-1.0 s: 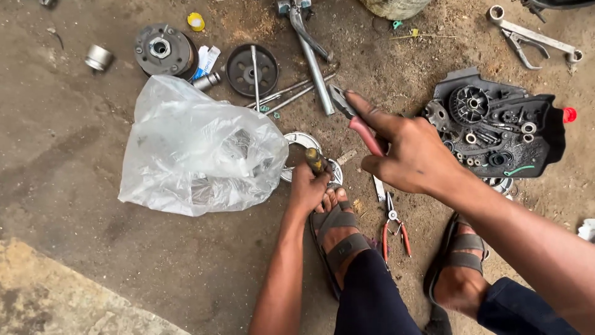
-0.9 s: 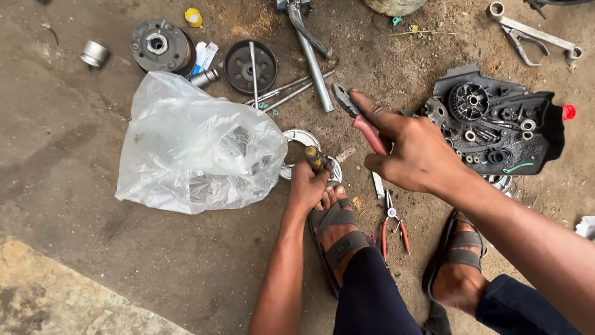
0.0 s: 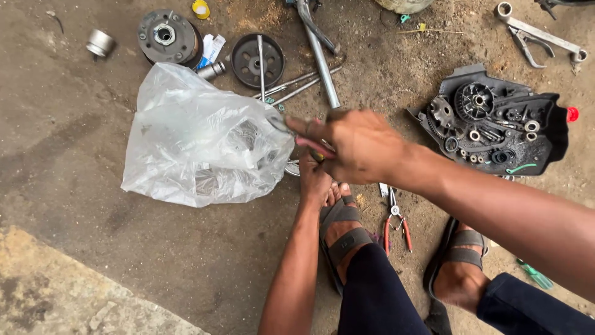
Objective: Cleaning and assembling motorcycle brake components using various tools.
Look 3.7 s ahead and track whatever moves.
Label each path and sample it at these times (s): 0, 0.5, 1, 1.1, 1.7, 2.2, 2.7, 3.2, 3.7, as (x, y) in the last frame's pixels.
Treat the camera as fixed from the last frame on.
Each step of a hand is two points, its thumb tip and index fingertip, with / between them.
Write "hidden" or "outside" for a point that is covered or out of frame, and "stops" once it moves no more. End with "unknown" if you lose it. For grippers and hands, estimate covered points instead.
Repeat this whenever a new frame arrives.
pink-handled combination pliers: (301, 139) (311, 111) (331, 154) (314, 142) (353, 117) (331, 121) (297, 154) (322, 117) (419, 221)
yellow-handled screwdriver: (323, 159) (326, 159) (322, 166) (321, 167) (314, 159) (305, 162) (305, 161) (305, 159) (406, 176)
left hand: (333, 159)/(335, 156) (335, 164)/(334, 157) (336, 167)/(333, 169) (333, 167)/(332, 168) (328, 166)/(322, 160) (327, 161)/(318, 162) (336, 156)/(334, 161) (326, 160)/(318, 157) (404, 181)/(393, 172)
right hand: (324, 153)/(295, 126) (332, 148)/(305, 102) (336, 170)/(327, 129) (347, 174)/(326, 141) (369, 158)/(353, 92) (352, 151)/(325, 93) (330, 174)/(294, 135) (351, 149)/(314, 86) (419, 247)/(423, 201)

